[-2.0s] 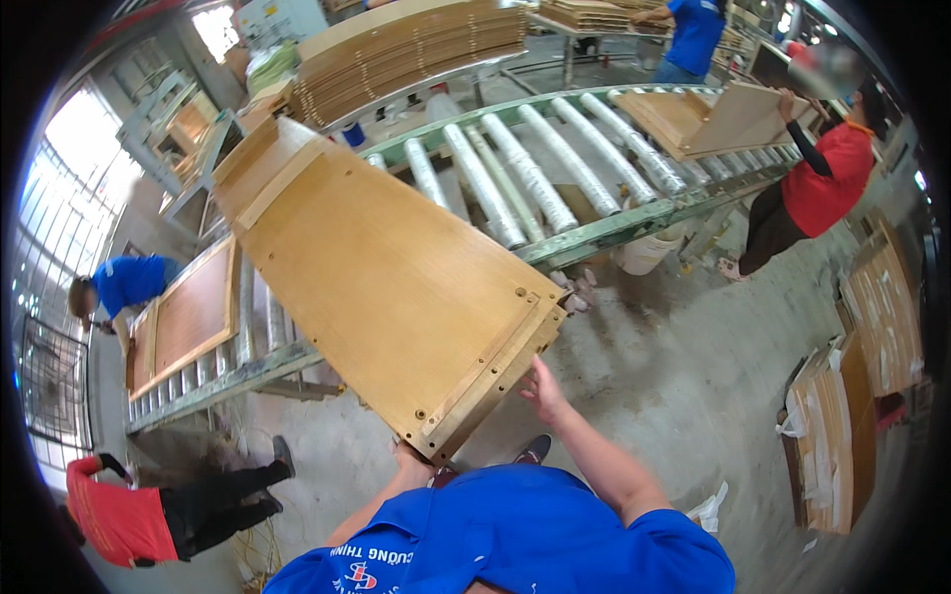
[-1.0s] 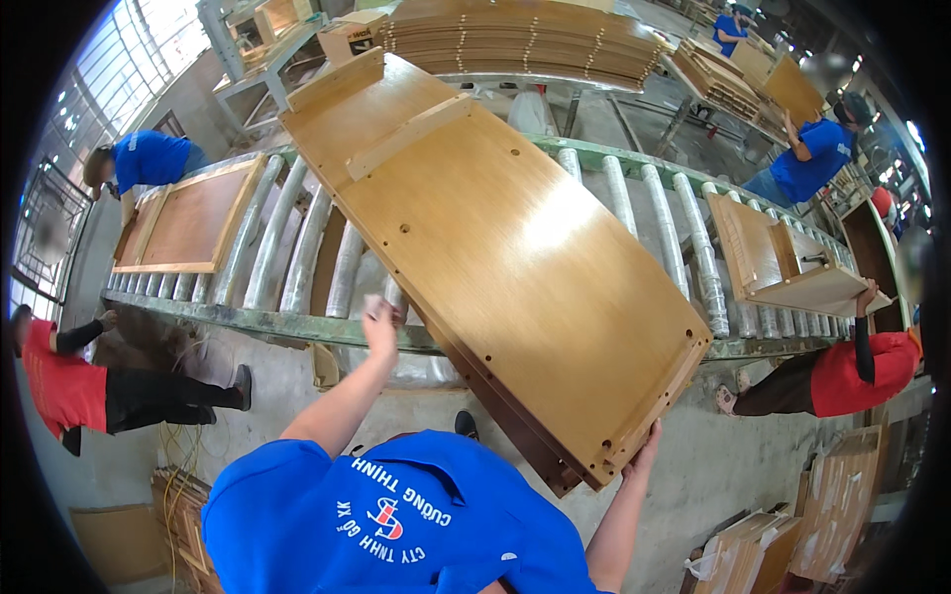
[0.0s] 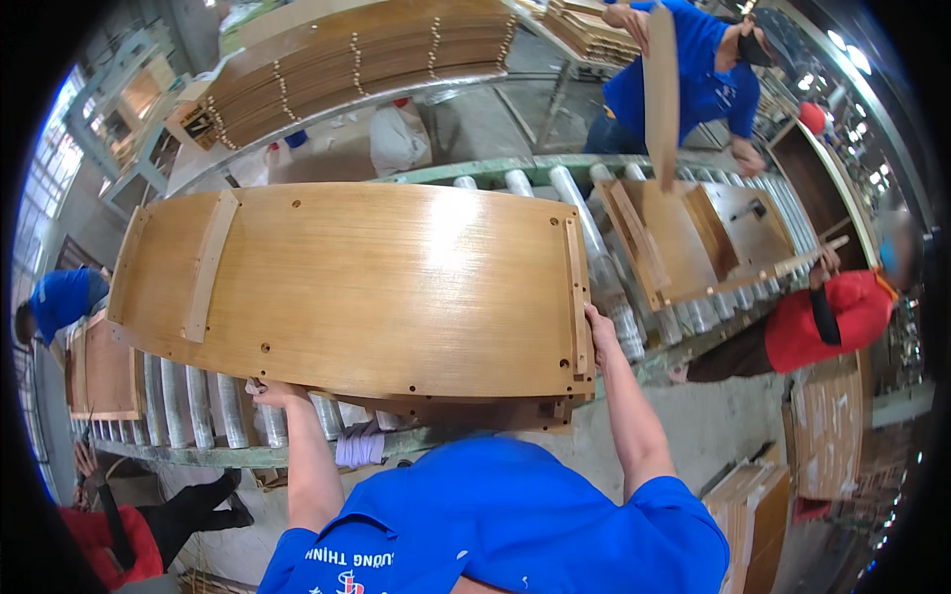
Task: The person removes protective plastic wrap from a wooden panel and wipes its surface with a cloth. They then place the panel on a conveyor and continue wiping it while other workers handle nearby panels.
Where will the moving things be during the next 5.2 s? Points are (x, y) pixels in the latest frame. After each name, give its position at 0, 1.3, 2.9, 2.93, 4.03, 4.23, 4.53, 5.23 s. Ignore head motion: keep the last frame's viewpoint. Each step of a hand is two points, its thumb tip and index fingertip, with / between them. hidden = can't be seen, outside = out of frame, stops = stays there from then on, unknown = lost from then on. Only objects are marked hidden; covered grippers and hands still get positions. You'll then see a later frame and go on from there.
stack of long varnished wooden panels: (371, 285) (312, 283) (305, 284) (305, 284) (305, 284) (305, 284) (335, 282) (336, 290)
small pinkish-gray cloth: (256, 388) (235, 380) (284, 333) (285, 333) (309, 330) (304, 330) (315, 342) (317, 334)
left hand: (255, 390)/(247, 370) (229, 371)/(237, 377) (233, 402)/(231, 370) (233, 404)/(233, 373) (182, 385)/(179, 375) (152, 385)/(148, 380) (154, 336)/(154, 330) (159, 339)/(157, 333)
right hand: (581, 300)/(571, 310) (550, 322)/(540, 328) (280, 323)/(277, 322) (281, 323)/(278, 322) (305, 312)/(300, 306) (303, 313)/(298, 310) (313, 324)/(312, 319) (319, 326)/(316, 324)

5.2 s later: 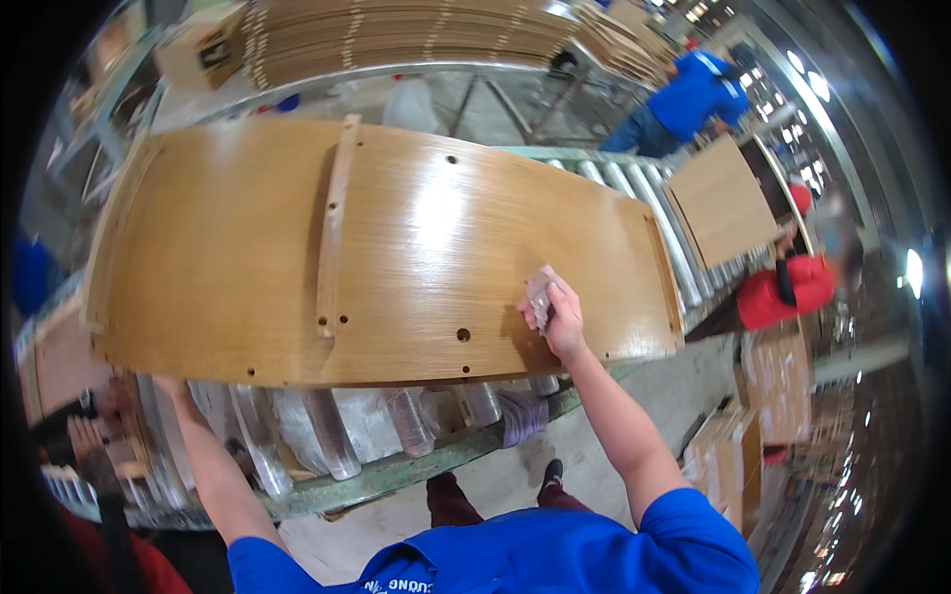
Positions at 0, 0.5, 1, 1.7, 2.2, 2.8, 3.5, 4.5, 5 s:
stack of long varnished wooden panels: (453, 255) (497, 233) (516, 225) (485, 265) (549, 270) stops
small pinkish-gray cloth: (539, 293) (606, 267) (624, 266) (635, 288) (653, 315) (685, 361) (678, 386) (718, 262) (704, 239)
left hand: (163, 335)/(155, 327) (222, 324)/(210, 316) (237, 334)/(217, 314) (300, 473)/(273, 472) (648, 353)/(639, 340) (679, 375)/(681, 387) (665, 405)/(653, 414) (717, 273)/(714, 277) (654, 292)/(649, 289)
right hand: (553, 282)/(530, 283) (616, 256)/(600, 257) (634, 258)/(619, 255) (641, 290)/(632, 271) (661, 316)/(648, 295) (689, 360)/(677, 340) (690, 391)/(684, 391) (723, 276)/(716, 265) (709, 239)/(703, 232)

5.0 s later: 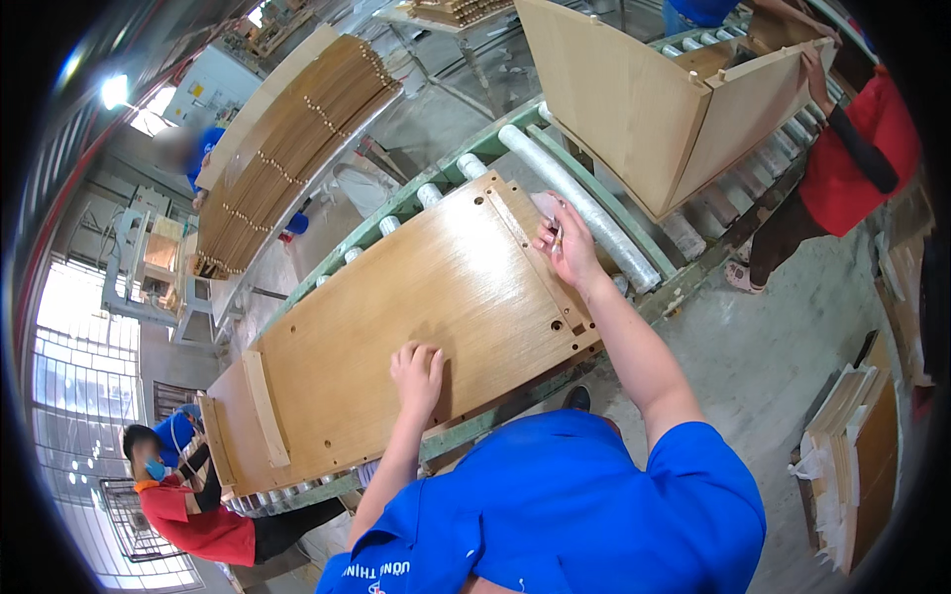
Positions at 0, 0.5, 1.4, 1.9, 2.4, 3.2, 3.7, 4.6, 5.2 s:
small pinkish-gray cloth: (547, 209) (508, 177) (498, 175) (506, 184) (538, 235) (561, 258) (589, 313) (593, 312) (524, 196)
left hand: (440, 353)/(435, 352) (431, 371)/(427, 364) stops
right hand: (552, 205)/(546, 197) (508, 173)/(504, 166) (496, 169)/(503, 169) (505, 182)/(513, 183) (539, 225)/(545, 225) (561, 253)/(567, 254) (592, 306)/(597, 304) (593, 300)/(601, 299) (523, 194)/(523, 188)

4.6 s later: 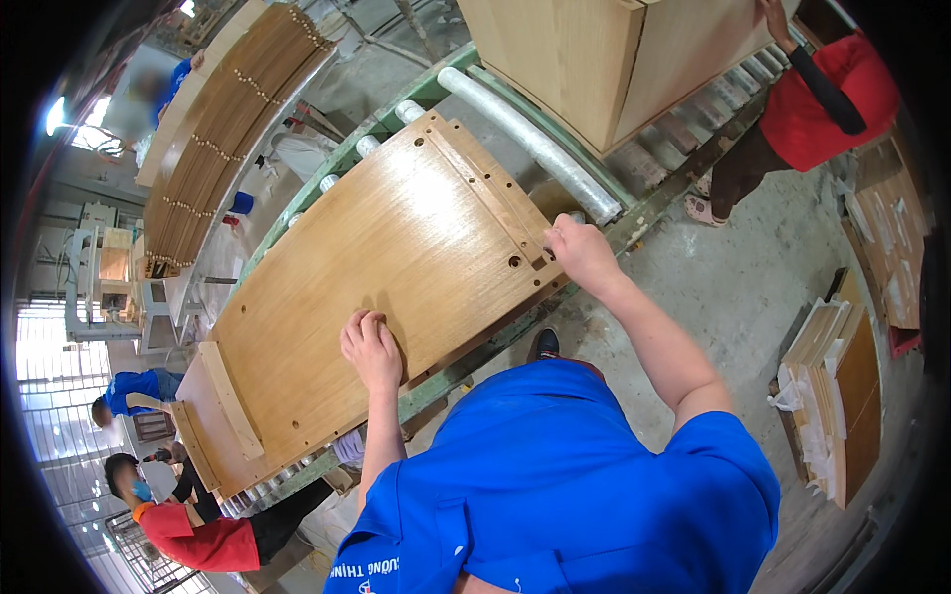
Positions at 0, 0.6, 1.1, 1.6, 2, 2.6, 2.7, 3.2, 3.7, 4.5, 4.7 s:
small pinkish-gray cloth: (551, 245) (465, 133) (439, 127) (479, 173) (520, 222) (530, 260) (485, 284) (304, 383) (225, 345) (235, 380) (247, 406)
left hand: (382, 326)/(378, 317) (380, 328)/(378, 319) (383, 330)/(381, 321) (379, 329)/(378, 320) (380, 326)/(377, 316) (399, 368)/(395, 362) (414, 416)/(409, 411) (445, 567)/(443, 565) (328, 538)/(325, 536) (246, 455)/(242, 451) (245, 452)/(241, 448)
right hand: (550, 232)/(558, 231) (464, 130)/(464, 125) (439, 128)/(449, 129) (484, 176)/(488, 175) (524, 226)/(532, 226) (533, 259)/(512, 249) (489, 281)/(468, 275) (298, 378)/(300, 381) (220, 348)/(224, 334) (237, 382)/(243, 378) (250, 409)/(255, 407)

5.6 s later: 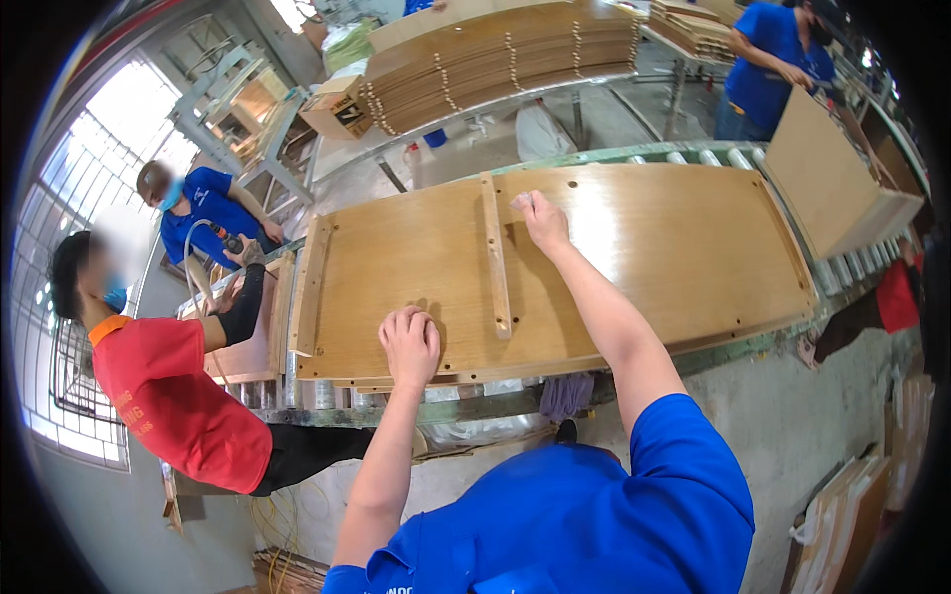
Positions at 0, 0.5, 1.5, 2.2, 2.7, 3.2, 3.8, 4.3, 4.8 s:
small pinkish-gray cloth: (523, 200) (504, 186) (521, 271) (524, 312) (527, 347) (436, 278) (297, 359) (308, 359) hidden
right hand: (520, 196)/(524, 199) (502, 179)/(514, 185) (522, 266)/(536, 272) (527, 310)/(542, 311) (530, 344)/(546, 342) (434, 269)/(419, 261) (291, 355)/(295, 351) (303, 357)/(307, 344) (301, 328)/(307, 317)

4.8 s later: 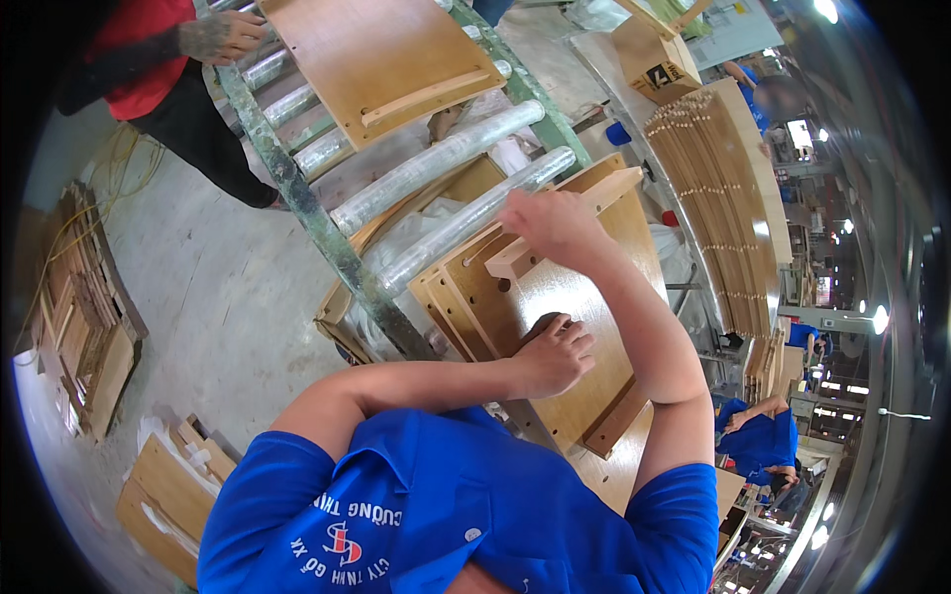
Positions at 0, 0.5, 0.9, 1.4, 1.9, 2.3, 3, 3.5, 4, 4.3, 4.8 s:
small pinkish-gray cloth: hidden hidden hidden hidden hidden (611, 135) (619, 152) (624, 162) (644, 175) (629, 287) (614, 303)
left hand: (578, 370)/(582, 360) (578, 373)/(579, 363) (578, 374)/(578, 364) (577, 371)/(578, 364) (577, 372)/(578, 362) (576, 372)/(578, 364) (579, 369)/(579, 361) (578, 369)/(580, 361) (575, 364)/(579, 355) (574, 359)/(577, 348) (568, 348)/(575, 340)
right hand: (508, 216)/(525, 215) (566, 178)/(580, 183) (569, 173)/(582, 176) (615, 149)/(624, 154) (619, 145)/(627, 153) (611, 129)/(607, 132) (553, 208)/(563, 206) (626, 154)/(634, 161) (652, 177)/(642, 173) (640, 289)/(633, 274) (611, 305)/(612, 295)

